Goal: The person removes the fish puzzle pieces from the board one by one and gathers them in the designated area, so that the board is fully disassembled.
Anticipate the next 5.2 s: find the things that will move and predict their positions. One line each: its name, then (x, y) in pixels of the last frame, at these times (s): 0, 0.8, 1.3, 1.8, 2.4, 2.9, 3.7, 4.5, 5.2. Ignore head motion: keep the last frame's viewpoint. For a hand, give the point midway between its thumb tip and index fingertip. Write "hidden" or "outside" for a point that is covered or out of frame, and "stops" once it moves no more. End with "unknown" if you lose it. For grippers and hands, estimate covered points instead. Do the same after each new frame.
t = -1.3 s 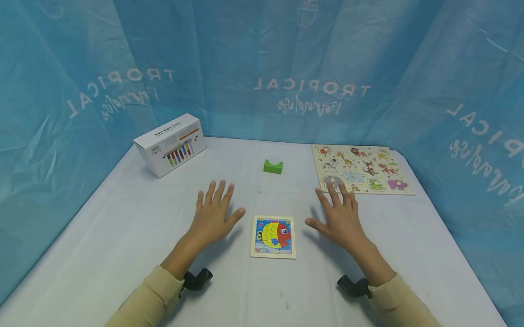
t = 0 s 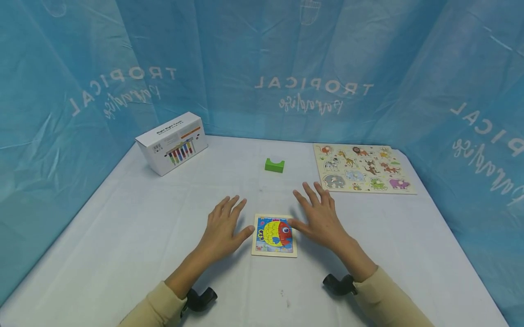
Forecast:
left hand: (245, 213) (251, 232) (254, 238) stops
right hand: (286, 207) (275, 214) (268, 216) (263, 220) (258, 222) stops

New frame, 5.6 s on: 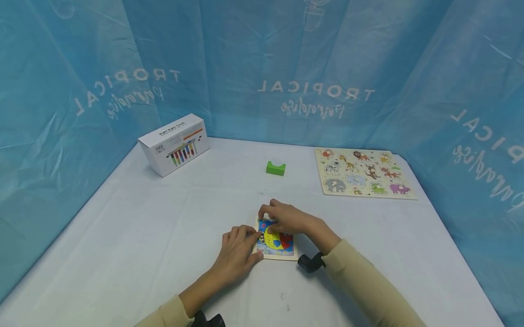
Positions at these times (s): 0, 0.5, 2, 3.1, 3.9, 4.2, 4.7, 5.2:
blue corner puzzle piece: (264, 224) (264, 225) (264, 224) (280, 220) (310, 220) (314, 218) stops
right hand: (258, 225) (258, 224) (260, 223) (278, 220) (308, 218) (312, 217) stops

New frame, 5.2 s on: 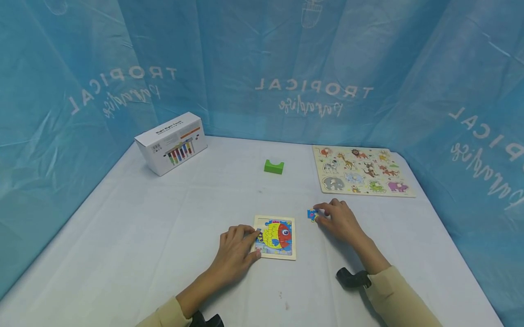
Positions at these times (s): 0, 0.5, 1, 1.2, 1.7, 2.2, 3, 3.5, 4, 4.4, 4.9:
left hand: (255, 241) (259, 241) (265, 245) stops
right hand: (310, 214) (300, 214) (281, 217) (274, 221) (267, 224) (267, 226) (267, 225) stops

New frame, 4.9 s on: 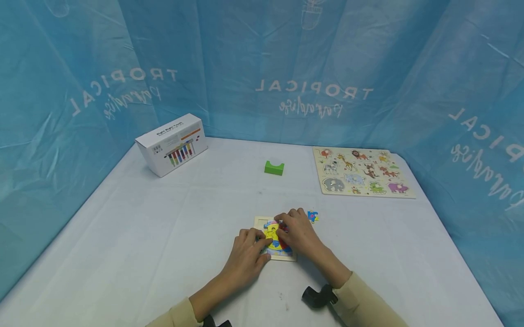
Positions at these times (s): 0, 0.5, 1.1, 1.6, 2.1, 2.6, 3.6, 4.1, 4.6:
yellow, blue and red edge puzzle piece: (273, 226) (274, 226) (299, 219) (321, 215) (326, 216) stops
left hand: (266, 248) (266, 247) (267, 247) (266, 247) (266, 247) (266, 247) (270, 248) (278, 245) (278, 246)
right hand: (271, 225) (271, 225) (297, 219) (318, 214) (323, 215) (323, 216) (311, 216) (288, 224) (279, 227)

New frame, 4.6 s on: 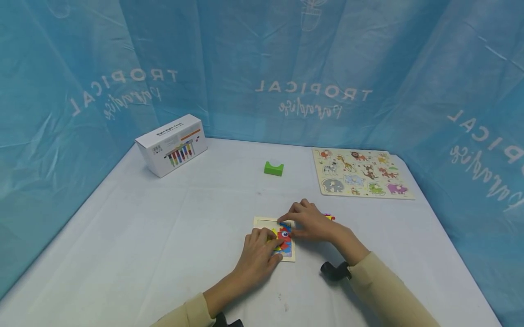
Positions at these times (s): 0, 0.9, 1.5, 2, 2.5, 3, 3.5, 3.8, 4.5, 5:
red and blue fish-eye corner puzzle piece: (285, 230) (285, 230) (286, 229) (288, 225) (287, 226) (287, 225) (297, 221) (311, 219) (338, 219) (342, 219)
right hand: (278, 228) (278, 231) (279, 229) (281, 225) (284, 226) (283, 225) (293, 220) (307, 218) (333, 218) (338, 218)

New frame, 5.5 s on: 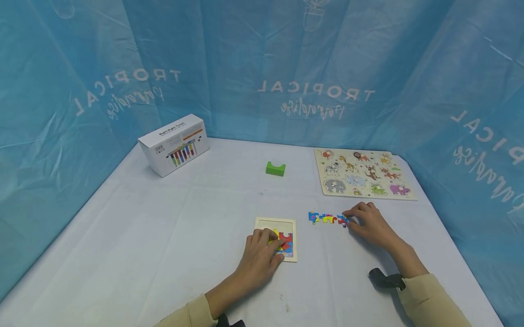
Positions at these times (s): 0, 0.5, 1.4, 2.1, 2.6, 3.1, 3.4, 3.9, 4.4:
left hand: (278, 247) (278, 246) (264, 239) (254, 235) (255, 236) unknown
right hand: (339, 219) (339, 219) (300, 227) (267, 236) (261, 236) stops

